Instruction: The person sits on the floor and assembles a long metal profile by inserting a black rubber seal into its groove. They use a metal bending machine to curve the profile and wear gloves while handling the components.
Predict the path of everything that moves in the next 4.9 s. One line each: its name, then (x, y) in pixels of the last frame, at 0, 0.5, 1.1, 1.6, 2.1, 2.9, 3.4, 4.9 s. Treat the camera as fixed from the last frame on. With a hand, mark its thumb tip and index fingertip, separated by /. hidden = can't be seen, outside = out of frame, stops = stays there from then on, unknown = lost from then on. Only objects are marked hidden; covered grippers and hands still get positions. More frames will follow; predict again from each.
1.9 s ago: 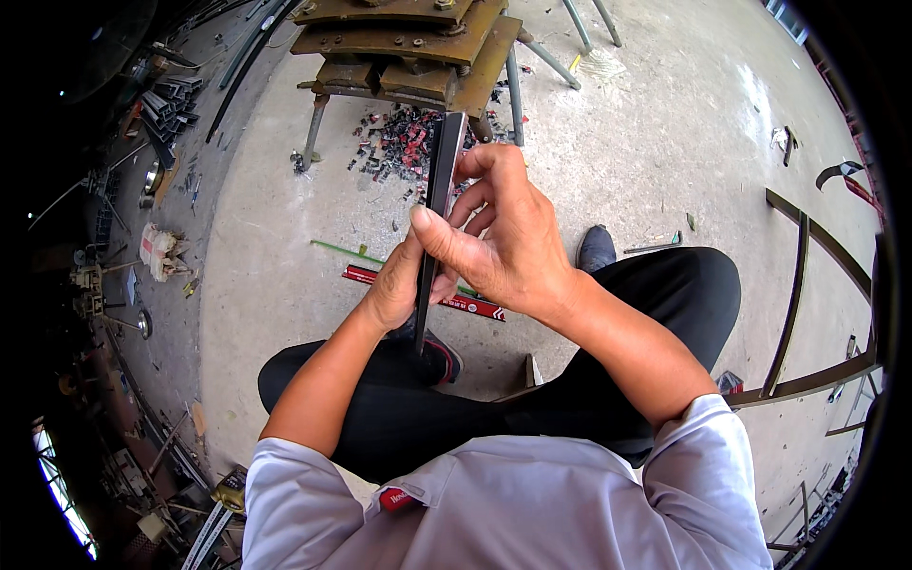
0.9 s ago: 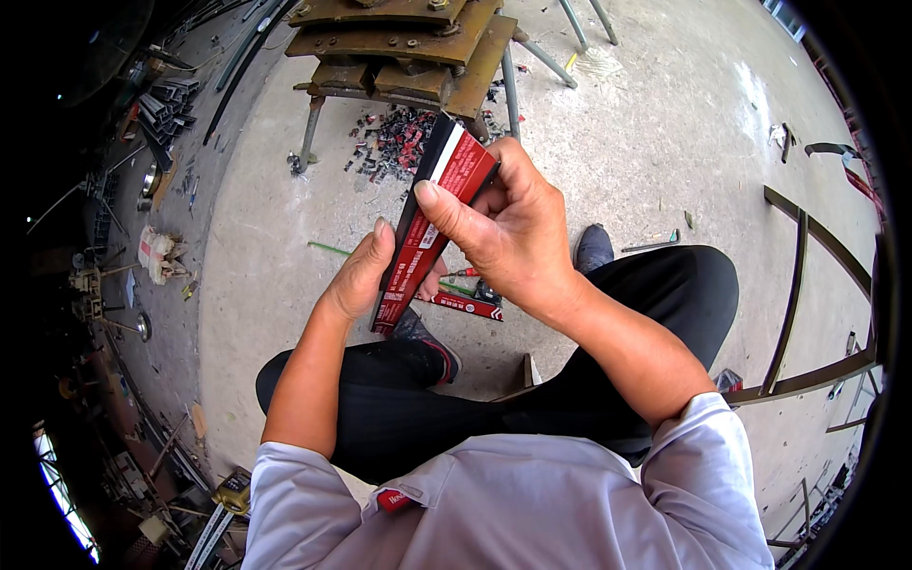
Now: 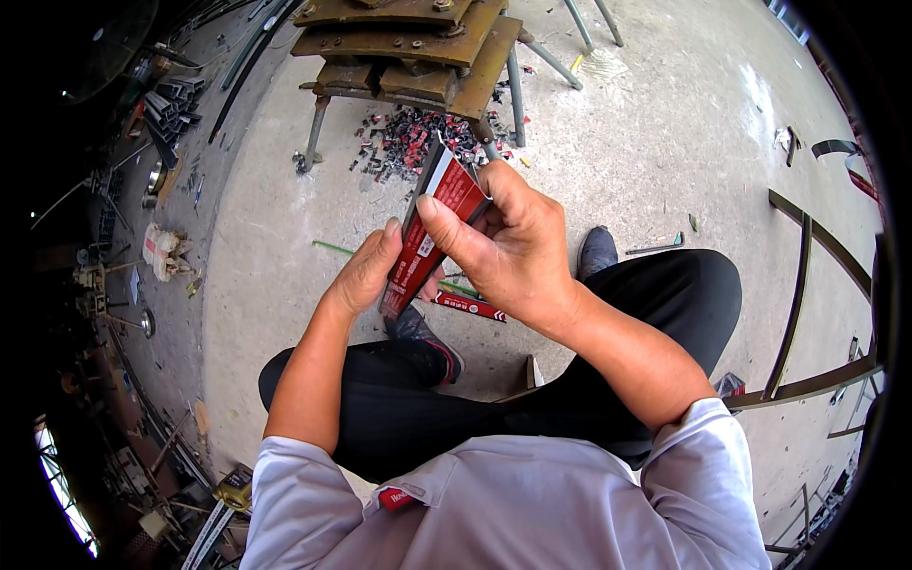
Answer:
black metal profile with red label film: (428, 235) (424, 240) (427, 240) (424, 222) (415, 217) (376, 208) (380, 209) (374, 214)
left hand: (383, 219)/(436, 261) (389, 220)/(436, 256) (395, 221)/(437, 254) (398, 210)/(434, 241) (401, 200)/(426, 226) (397, 206)/(380, 184) (382, 203)/(386, 220) (386, 229)/(362, 216)
right hand: (427, 211)/(467, 221) (429, 225)/(469, 237) (427, 228)/(468, 240) (446, 175)/(472, 193) (450, 136)/(457, 150) (411, 156)/(407, 155) (391, 154)/(402, 160) (385, 144)/(389, 150)

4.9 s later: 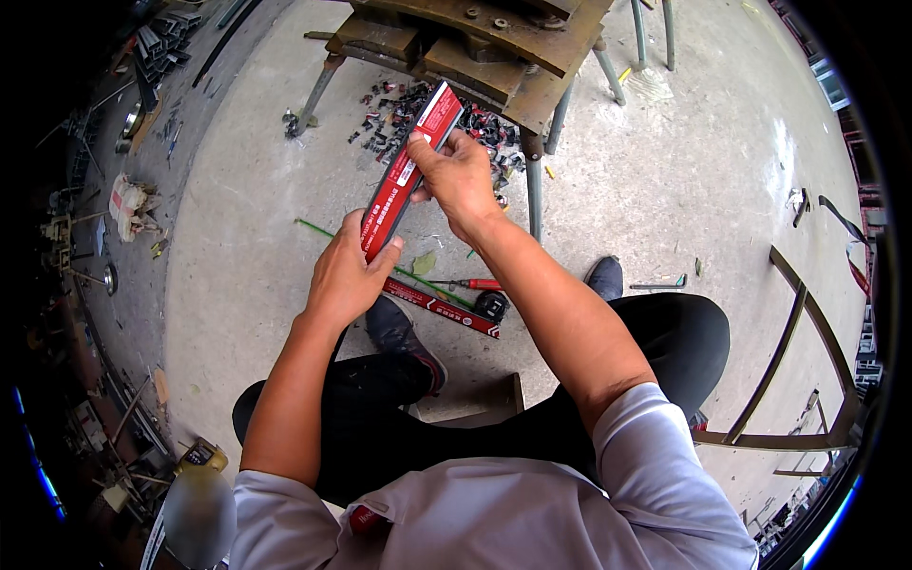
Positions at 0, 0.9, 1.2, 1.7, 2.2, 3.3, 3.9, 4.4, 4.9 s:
black metal profile with red label film: (382, 221) (376, 222) (378, 221) (377, 230) (382, 241) (388, 242) (396, 235) (395, 218) (368, 206)
left hand: (395, 241)/(365, 217) (388, 243)/(363, 212) (386, 241)/(364, 211) (393, 243)/(364, 214) (399, 252)/(370, 216) (404, 253)/(392, 219) (412, 260)/(394, 220) (401, 272)/(383, 230) (359, 269)/(338, 231)
right hand: (412, 135)/(413, 142) (413, 123)/(413, 133) (413, 125)/(413, 133) (413, 127)/(410, 146) (416, 123)/(411, 143) (421, 114)/(420, 140) (434, 116)/(428, 149) (420, 127)/(426, 157) (407, 129)/(408, 155)

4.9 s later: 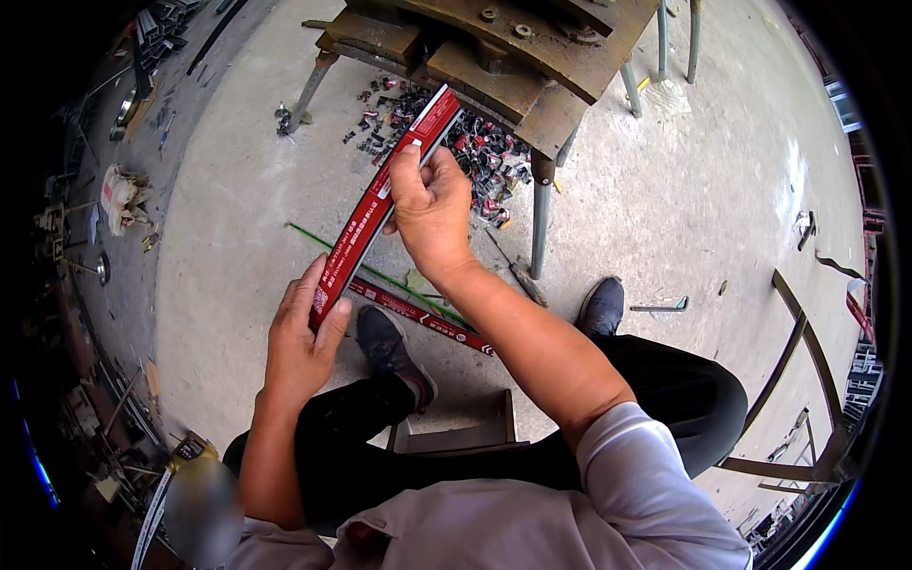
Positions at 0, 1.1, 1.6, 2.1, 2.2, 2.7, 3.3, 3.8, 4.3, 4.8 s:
black metal profile with red label film: (356, 235) (336, 224) (333, 209) (361, 219) (364, 227) (356, 224) (366, 225) (366, 237) (353, 231) (338, 245)
left hand: (347, 303)/(325, 258) (331, 267)/(309, 226) (340, 237)/(317, 188) (351, 250)/(348, 226) (343, 253)/(350, 239) (323, 257)/(362, 289) (331, 268)/(361, 296) (337, 275)/(362, 277) (328, 274)/(354, 271) (324, 284)/(342, 270)
right hand: (402, 147)/(403, 176) (613, 164)/(608, 173) (612, 132)/(614, 146) (553, 231)/(554, 232) (538, 236)/(539, 235) (546, 242)/(547, 242) (552, 237)/(552, 235) (557, 226)/(556, 225) (597, 89)/(591, 99) (575, 47)/(572, 56)

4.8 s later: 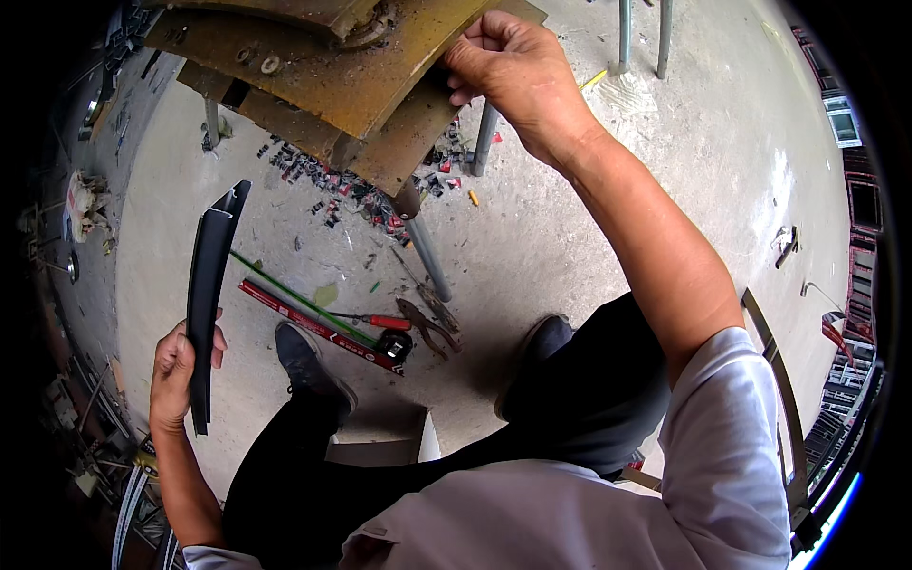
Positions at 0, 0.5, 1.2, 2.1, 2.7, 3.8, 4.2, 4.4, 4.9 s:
black metal profile with red label film: (204, 296) (238, 292) (253, 310) hidden hidden hidden hidden hidden hidden
left hand: (183, 343)/(217, 313) (242, 311)/(242, 295) (266, 325)/(256, 287) unknown
right hand: (438, 41)/(443, 53) (552, 115)/(546, 122) (379, 334)/(391, 324) unknown

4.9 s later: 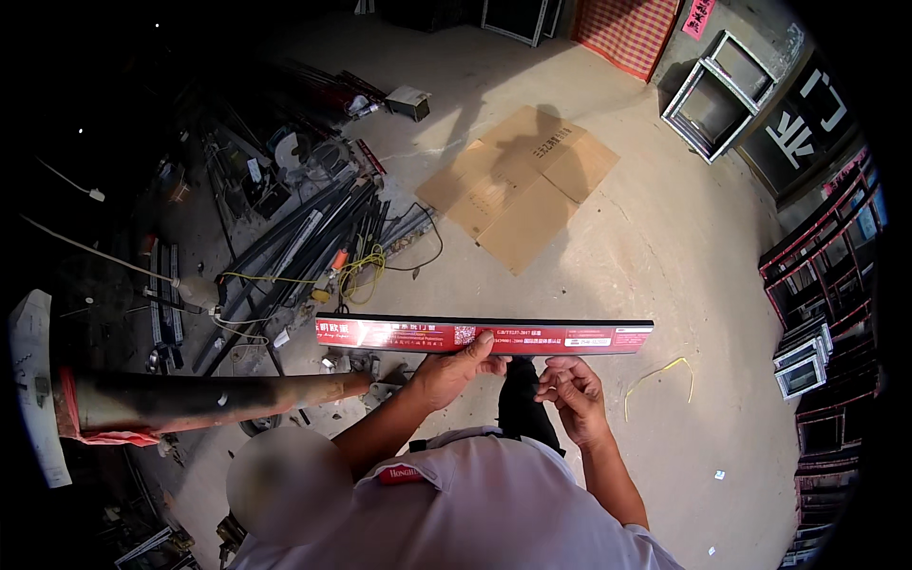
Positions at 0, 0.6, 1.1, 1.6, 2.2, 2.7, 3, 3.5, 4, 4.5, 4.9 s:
black metal profile with red label film: (484, 336) (448, 100) (421, 21) (395, 27) (366, 58) (373, 85) (377, 85) (379, 82) (376, 84) (372, 82) (368, 67)
pair of gray work gloves: hidden hidden hidden hidden hidden (381, 92) (381, 92) (387, 93) (388, 97) (386, 97) (381, 64)
left hand: (483, 334)/(506, 344) (437, 100)/(449, 99) (420, 18)/(430, 20) (390, 27)/(397, 29) (366, 57)/(372, 56) (373, 84)/(377, 83) (375, 85)/(379, 84) (376, 83)/(379, 82) (372, 86)/(376, 85) (366, 85)/(370, 83) (362, 70)/(366, 69)
right hand: (561, 376)/(551, 366) (511, 120)/(506, 120) (465, 33)/(461, 35) (412, 20)/(410, 25) (394, 66)/(394, 66) (393, 100)/(386, 97) (392, 103)/(388, 99) (390, 90)/(393, 91) (387, 96)/(384, 96) (384, 98)/(383, 99) (382, 67)/(381, 71)

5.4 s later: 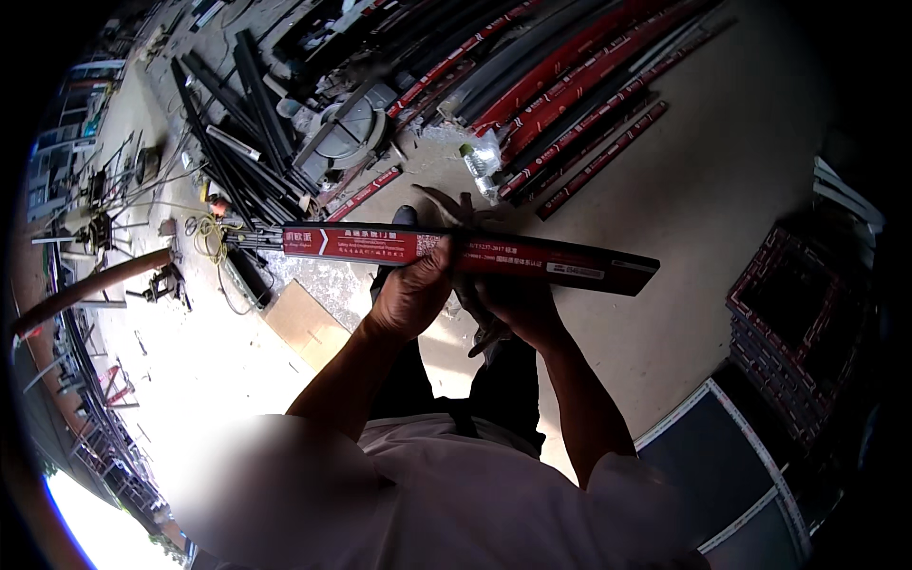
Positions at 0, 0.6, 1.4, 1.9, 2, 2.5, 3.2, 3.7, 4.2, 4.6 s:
black metal profile with red label film: (467, 254) (222, 431) (175, 478) (139, 472) (133, 469) (104, 434) (76, 381) (57, 339) (49, 298) (47, 264)
pair of gray work gloves: (477, 292) (246, 435) (180, 472) (141, 464) (135, 462) (105, 428) (78, 377) (60, 338) (51, 295) (48, 266)
left hand: (442, 246)/(467, 235) (212, 437)/(220, 417) (182, 493)/(178, 480) (142, 480)/(139, 471) (135, 476)/(133, 468) (107, 441)/(105, 438) (77, 385)/(76, 380) (57, 340)/(57, 336) (49, 301)/(49, 297) (46, 266)/(47, 263)
right hand: (475, 290)/(478, 271) (245, 431)/(241, 418) (174, 464)/(177, 464) (140, 463)/(143, 460) (134, 460)/(136, 457) (102, 425)/(104, 420) (76, 372)/(78, 372) (59, 333)/(60, 332) (51, 291)/(52, 291) (48, 261)/(49, 260)

